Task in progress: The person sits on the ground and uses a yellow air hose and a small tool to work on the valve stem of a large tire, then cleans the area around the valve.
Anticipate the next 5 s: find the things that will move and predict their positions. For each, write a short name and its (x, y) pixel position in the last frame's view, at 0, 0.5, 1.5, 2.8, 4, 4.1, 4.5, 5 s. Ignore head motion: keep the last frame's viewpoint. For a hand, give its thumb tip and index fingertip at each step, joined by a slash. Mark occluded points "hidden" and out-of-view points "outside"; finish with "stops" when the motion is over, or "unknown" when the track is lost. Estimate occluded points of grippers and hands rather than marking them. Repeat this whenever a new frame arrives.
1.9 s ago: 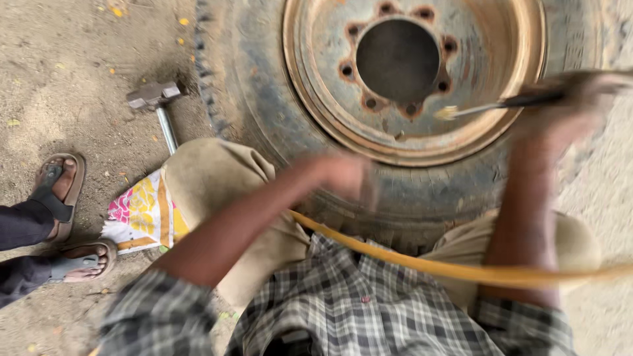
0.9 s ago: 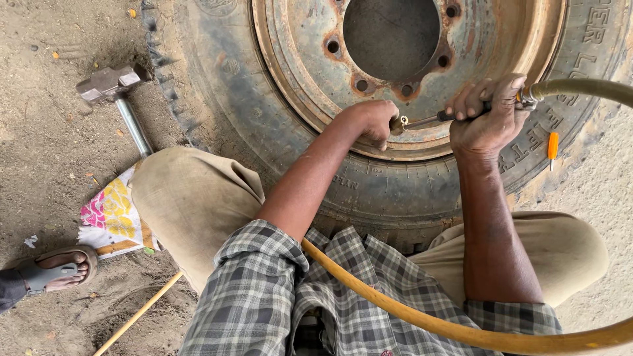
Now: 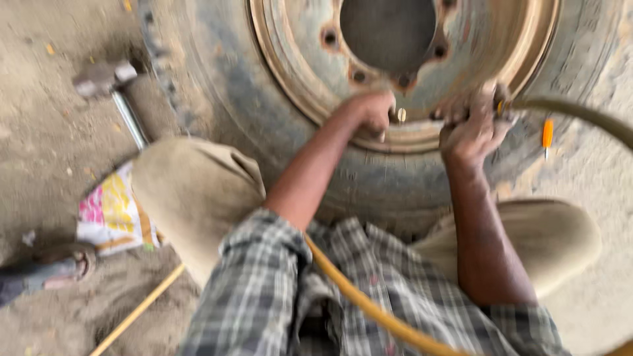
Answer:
yellow air hose with metal inflator: (405, 332) (393, 328) (407, 330) hidden (378, 287) (378, 288) (380, 290) (384, 294)
left hand: (378, 139)/(384, 124) (378, 149)/(383, 134) (377, 140)/(381, 127) (397, 145)/(395, 140) (391, 120)/(383, 124) stops
right hand: (487, 91)/(475, 111) (483, 92)/(457, 80) (462, 75)/(460, 86) unknown

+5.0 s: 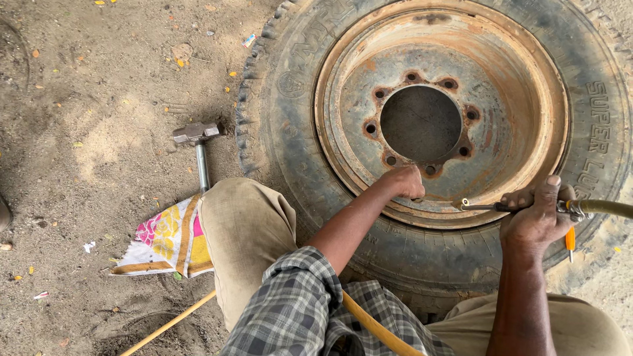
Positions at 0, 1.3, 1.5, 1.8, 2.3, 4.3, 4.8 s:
yellow air hose with metal inflator: (386, 336) outside outside outside outside (370, 288) (393, 308)
left hand: (412, 191)/(407, 193) (412, 193)/(405, 194) (411, 194)/(404, 194) (411, 195)/(405, 195) (415, 191)/(408, 193) outside unknown
right hand: (554, 179)/(544, 195) (555, 178)/(543, 198) (554, 177)/(543, 197) (553, 178)/(541, 194) (552, 181)/(544, 197) (533, 188)/(532, 186) (519, 157)/(518, 154)

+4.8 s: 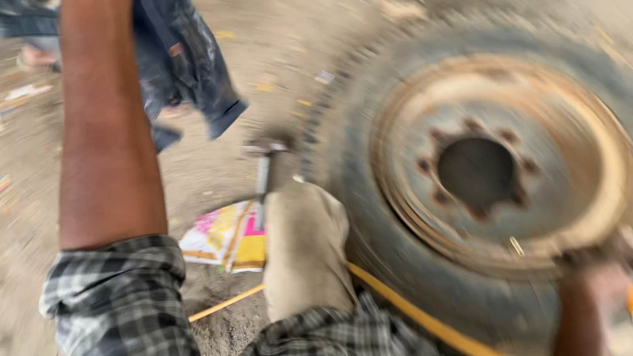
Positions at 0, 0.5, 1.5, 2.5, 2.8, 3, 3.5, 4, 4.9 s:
yellow air hose with metal inflator: (425, 318) outside (427, 351) (417, 334) outside outside outside outside outside
blue striped cloth: hidden (453, 102) (464, 153) (474, 153) (468, 157) (468, 155) (475, 157) (469, 160) (468, 161)
right hand: (604, 216)/(604, 213) (632, 245)/(613, 255) outside/(610, 251) (578, 213)/(557, 229) (557, 206)/(545, 219) (564, 218)/(549, 230) (569, 202)/(555, 211) (570, 194)/(560, 206) (567, 196)/(557, 211)

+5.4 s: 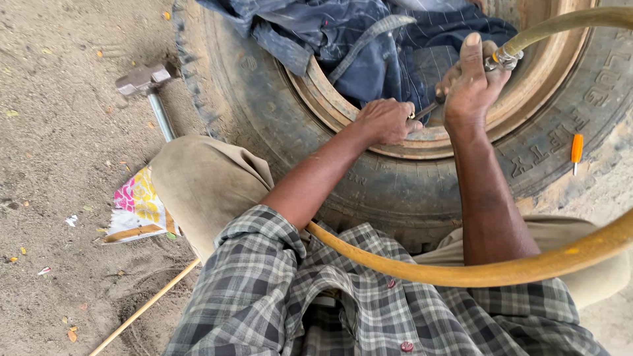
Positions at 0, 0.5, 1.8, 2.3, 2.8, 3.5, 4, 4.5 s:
yellow air hose with metal inflator: (475, 276) (476, 285) (483, 266) (484, 274) (488, 269) (484, 264) (482, 271) (479, 274)
right hand: (478, 34)/(474, 61) (471, 36)/(467, 63) (479, 31)/(479, 45) (480, 31)/(476, 51) (479, 28)/(471, 51) (477, 27)/(467, 52) (483, 30)/(475, 57) (479, 32)/(469, 52)

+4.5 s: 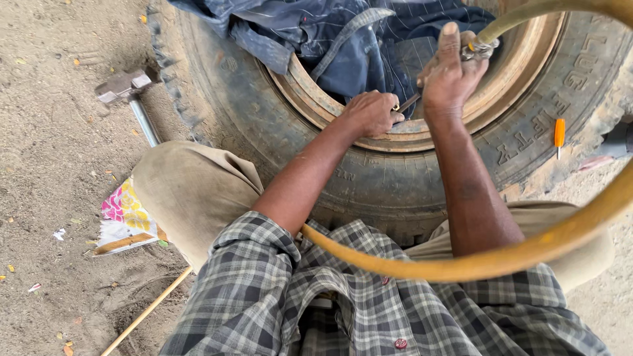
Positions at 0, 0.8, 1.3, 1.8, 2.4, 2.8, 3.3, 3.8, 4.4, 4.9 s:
yellow air hose with metal inflator: (475, 267) (473, 273) (472, 280) (474, 285) (479, 322) outside (324, 48) stops
small orange-handled valve tool: (559, 134) (559, 134) (559, 134) (559, 134) (559, 134) (559, 134) (559, 134) (573, 110) (423, 61) (407, 68)
blue striped cloth: (341, 40) (339, 39) (339, 40) (340, 40) (336, 40) (235, 2) (253, 38) stops
left hand: (400, 118)/(389, 117) (400, 119)/(389, 119) (400, 119)/(387, 120) (400, 118)/(389, 117) (384, 95)/(385, 91) (121, 9)/(122, 8) outside (394, 95)/(392, 67) (388, 112)/(398, 108) (395, 123)/(396, 104)
right hand: (458, 25)/(450, 45) (457, 29)/(451, 54) (453, 26)/(450, 58) (450, 30)/(447, 55) (540, 114)/(537, 120) (435, 141)/(452, 138) (483, 119)/(506, 103) (563, 121)/(578, 110) (423, 82)/(427, 74) (415, 92)/(421, 81)

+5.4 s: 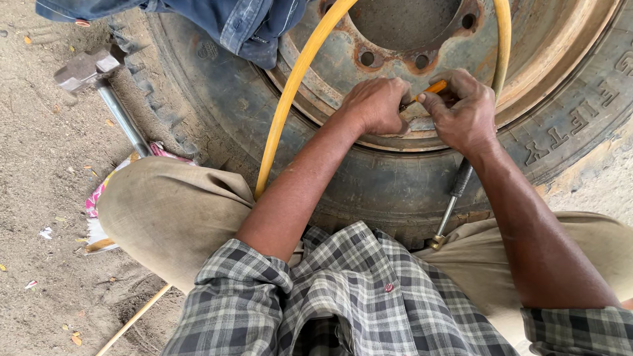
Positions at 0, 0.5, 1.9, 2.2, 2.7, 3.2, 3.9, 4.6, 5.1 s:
small orange-handled valve tool: (433, 89) (430, 96) hidden hidden hidden hidden hidden (404, 116) (415, 116)
left hand: (399, 133)/(400, 108) (401, 131)/(402, 108) (404, 133)/(402, 107) (404, 135)/(404, 109) (401, 135)/(400, 115) (409, 125)/(404, 108) (407, 103)/(413, 97) (421, 101)/(425, 95) (422, 99)/(424, 97)
right hand: (422, 97)/(434, 89) (419, 100)/(433, 103) (436, 111)/(426, 105) (423, 104)/(432, 108) (432, 107)/(429, 105) (428, 111)/(426, 105) (431, 103)/(448, 116) (427, 107)/(430, 105) (431, 111)/(437, 101)

